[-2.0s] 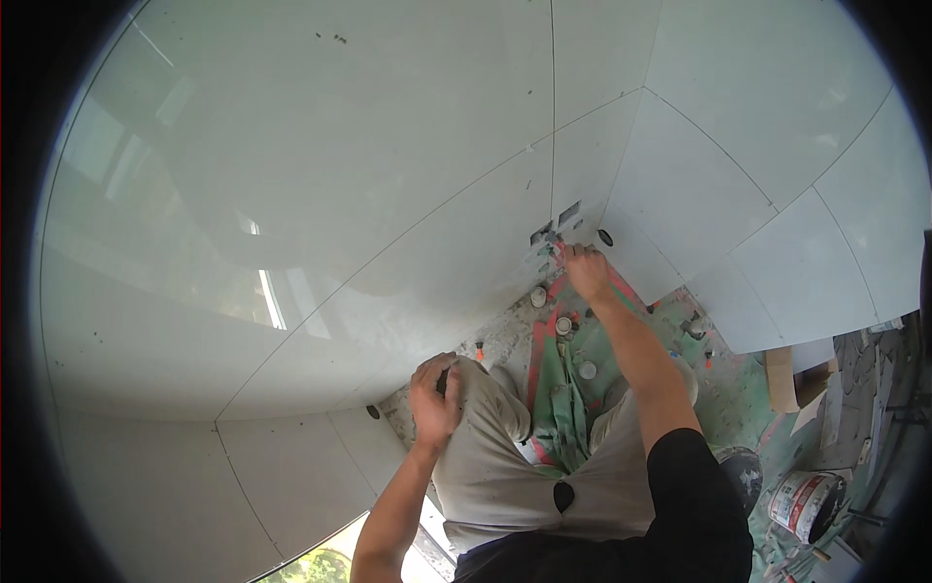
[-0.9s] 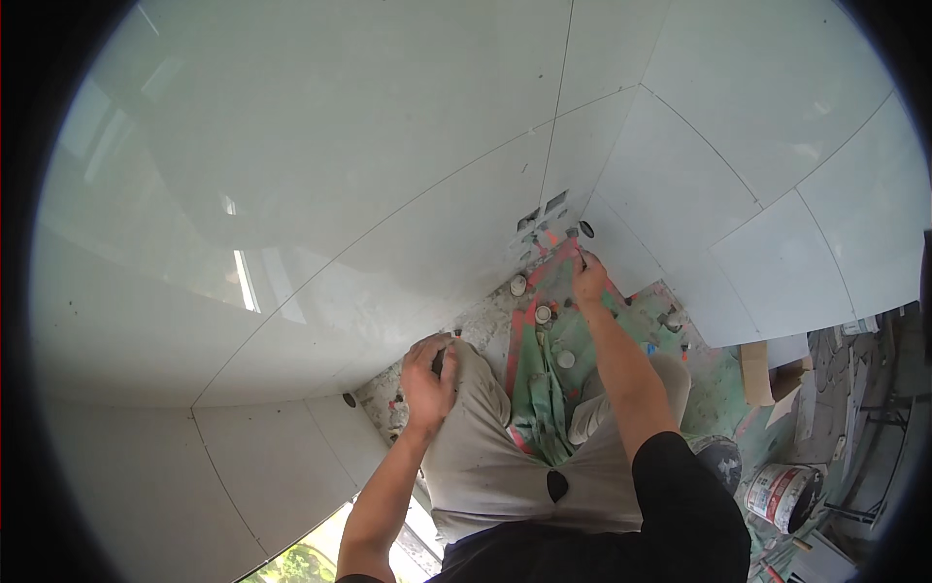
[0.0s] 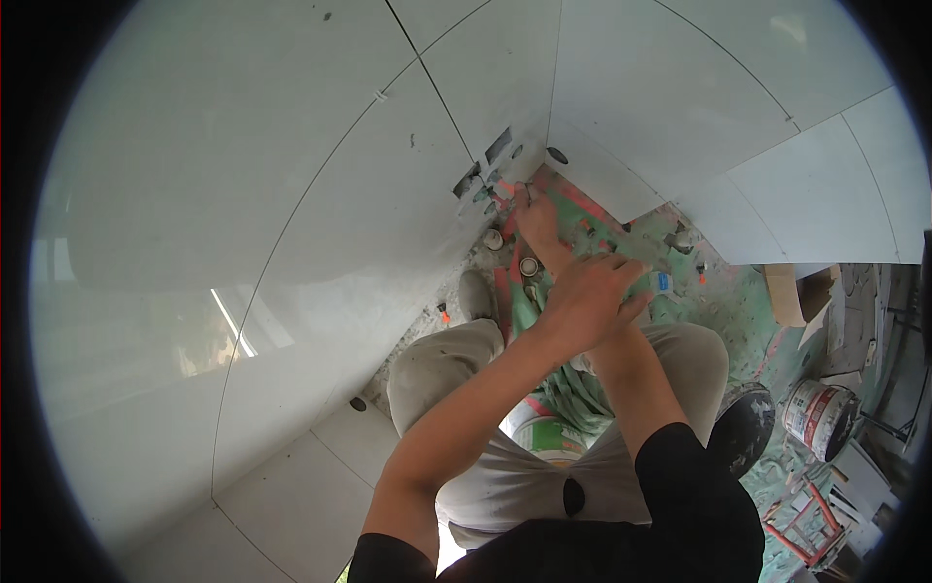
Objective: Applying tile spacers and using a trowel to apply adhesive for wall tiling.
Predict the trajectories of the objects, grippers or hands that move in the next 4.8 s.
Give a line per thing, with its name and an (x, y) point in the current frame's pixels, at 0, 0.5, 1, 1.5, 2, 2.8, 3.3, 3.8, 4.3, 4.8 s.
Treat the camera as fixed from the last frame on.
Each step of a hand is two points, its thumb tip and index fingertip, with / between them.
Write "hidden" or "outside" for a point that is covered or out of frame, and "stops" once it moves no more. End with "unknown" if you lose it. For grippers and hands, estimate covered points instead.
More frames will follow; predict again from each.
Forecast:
orange tile leveling spacer: (504, 189) (501, 189) (487, 195) (489, 194) (474, 201) (483, 193) (486, 197) (483, 196) (484, 195) (546, 196)
left hand: (642, 303)/(637, 274) (647, 301)/(640, 274) (635, 306)/(628, 277) (638, 309)/(632, 278) (618, 305)/(610, 274) unknown
right hand: (513, 185)/(520, 188) (517, 185)/(512, 200) (497, 191)/(492, 204) (499, 193)/(496, 203) (484, 202)/(483, 206) (497, 197)/(505, 200) (501, 188)/(499, 201) (490, 205)/(505, 197) (495, 194)/(499, 208) (541, 205)/(528, 206)

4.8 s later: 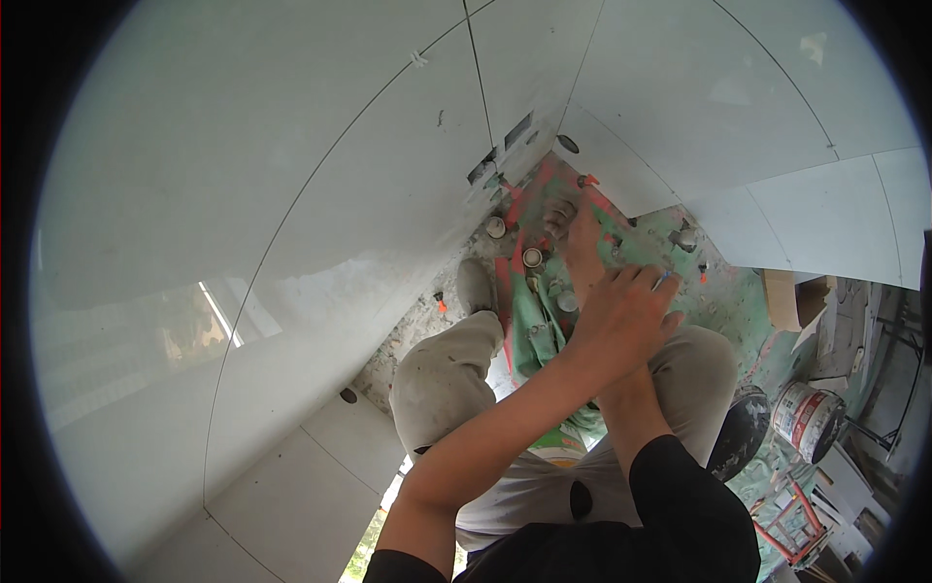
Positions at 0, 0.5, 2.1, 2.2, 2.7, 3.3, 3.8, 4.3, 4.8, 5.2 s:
green and orange mortar bucket: (743, 430) (743, 430) (743, 430) (743, 430) (743, 430) (743, 430) (743, 430) (743, 430) (712, 416) (748, 404)
left hand: (675, 317)/(671, 279) (668, 328)/(669, 287) (672, 353)/(676, 310) (669, 355)/(675, 311) (660, 363)/(666, 319) (659, 370)/(673, 327) (659, 354)/(663, 317) (631, 232)/(617, 209) (482, 333)/(471, 305) (501, 331)/(491, 307)
right hand: (575, 188)/(560, 188) (508, 194)/(520, 187) (506, 165)/(508, 162) (505, 164)/(508, 163) (502, 164)/(500, 167) (494, 164)/(493, 166) (514, 179)/(514, 176) (699, 310)/(698, 298) (703, 460)/(688, 452) (728, 436)/(720, 430)

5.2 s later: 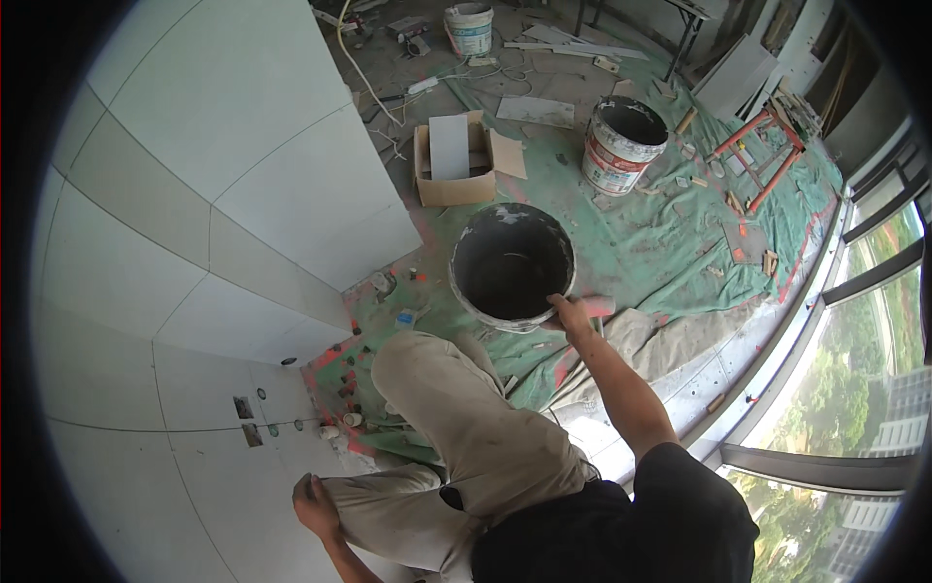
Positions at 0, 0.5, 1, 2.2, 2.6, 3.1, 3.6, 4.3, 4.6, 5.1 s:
wooden-handled steel trowel: hidden hidden hidden (644, 126) (644, 126) (645, 132) (646, 138) (654, 153) (666, 169) (653, 164)
green and orange mortar bucket: (513, 268) (487, 241) stops
white and red adhesive bucket: (623, 146) (623, 146) (616, 143) (645, 156) stops
left hand: (307, 483)/(300, 479) (328, 446)/(321, 443) (470, 309)/(467, 301) (470, 306)/(470, 298) (489, 295)/(493, 288) (486, 270)/(487, 266) (492, 269)/(490, 265) (502, 277)/(501, 268) (491, 295)/(491, 289) (471, 304)/(467, 298)
right hand: (542, 295)/(541, 299) (579, 213)/(584, 231) (625, 147)/(628, 139) (657, 148)/(665, 132) (661, 143)/(665, 139) (636, 143)/(653, 136) (646, 146)/(653, 147) (657, 192)/(663, 189) (655, 198)/(661, 201) (657, 197)/(655, 185)

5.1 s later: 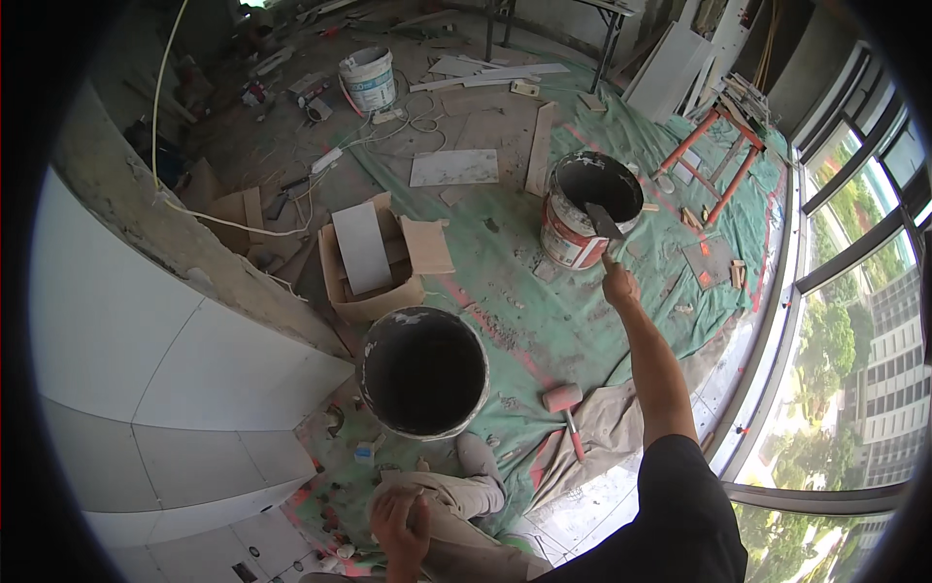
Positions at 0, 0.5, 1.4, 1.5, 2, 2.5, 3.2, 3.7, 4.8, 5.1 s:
wooden-handled steel trowel: (604, 233) (628, 211) (574, 431) (561, 451) (425, 507) (271, 548) (278, 564) (293, 574) stops
left hand: (422, 499)/(416, 493) (412, 511)/(409, 506) (389, 525)/(381, 513) (394, 544)/(381, 529) outside/(394, 574) outside (290, 565)/(304, 567) (308, 573)/(321, 574) (308, 580)/(318, 582) (309, 582)/(318, 581)
right hand: (613, 271)/(608, 252) (628, 222)/(629, 247) (588, 421)/(580, 436) (571, 448)/(567, 462) (449, 541)/(443, 527) (294, 577)/(315, 568) (298, 576)/(311, 576) (313, 582)/outside outside outside

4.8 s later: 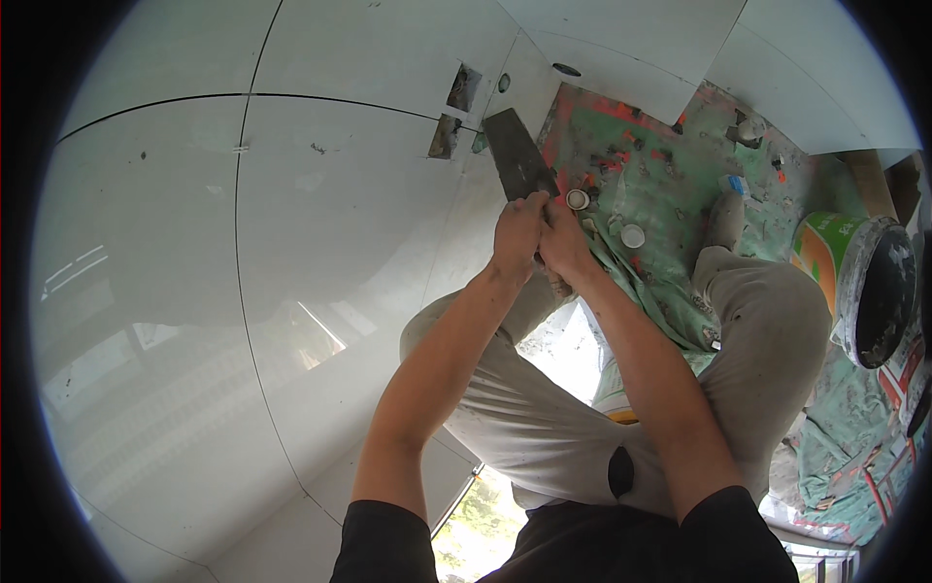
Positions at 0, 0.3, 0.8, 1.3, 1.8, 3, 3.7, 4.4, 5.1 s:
left hand: (542, 193)/(544, 206) (538, 195)/(541, 203) (524, 207)/(528, 212) stops
right hand: (531, 205)/(528, 221) (525, 207)/(522, 222) (512, 222)/(514, 223) stops

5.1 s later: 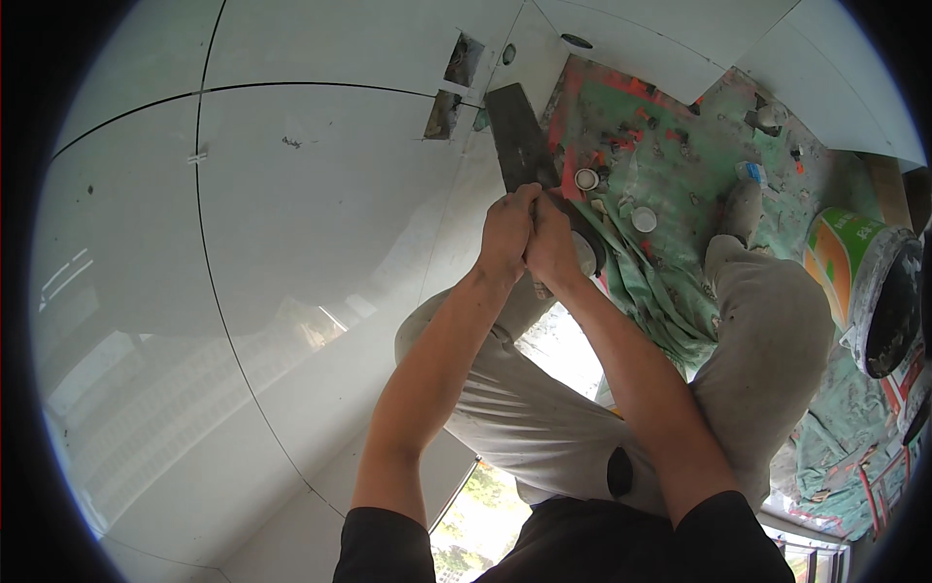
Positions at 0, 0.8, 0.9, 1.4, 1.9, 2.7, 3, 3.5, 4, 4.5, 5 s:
wooden-handled steel trowel: (523, 150) (521, 153) (523, 152) (532, 130) (565, 155) (535, 146) (531, 138) (609, 133) (680, 165) (642, 155) (651, 154)
left hand: (535, 187)/(542, 197) (533, 184)/(539, 196) (534, 181)/(541, 195) (552, 156)/(560, 174) (582, 180)/(583, 198) (557, 173)/(563, 186) (550, 163)/(562, 178) (609, 161)/(599, 182) (501, 118)/(495, 78) (491, 125)/(486, 86) (463, 189)/(466, 143)
right hand: (519, 207)/(523, 206) (514, 203)/(516, 201) (515, 200)/(518, 198) (538, 177)/(542, 182) (564, 196)/(565, 204) (542, 184)/(540, 198) (535, 178)/(537, 197) (590, 164)/(589, 187) (659, 193)/(672, 217) (621, 200)/(633, 230) (624, 204)/(635, 232)

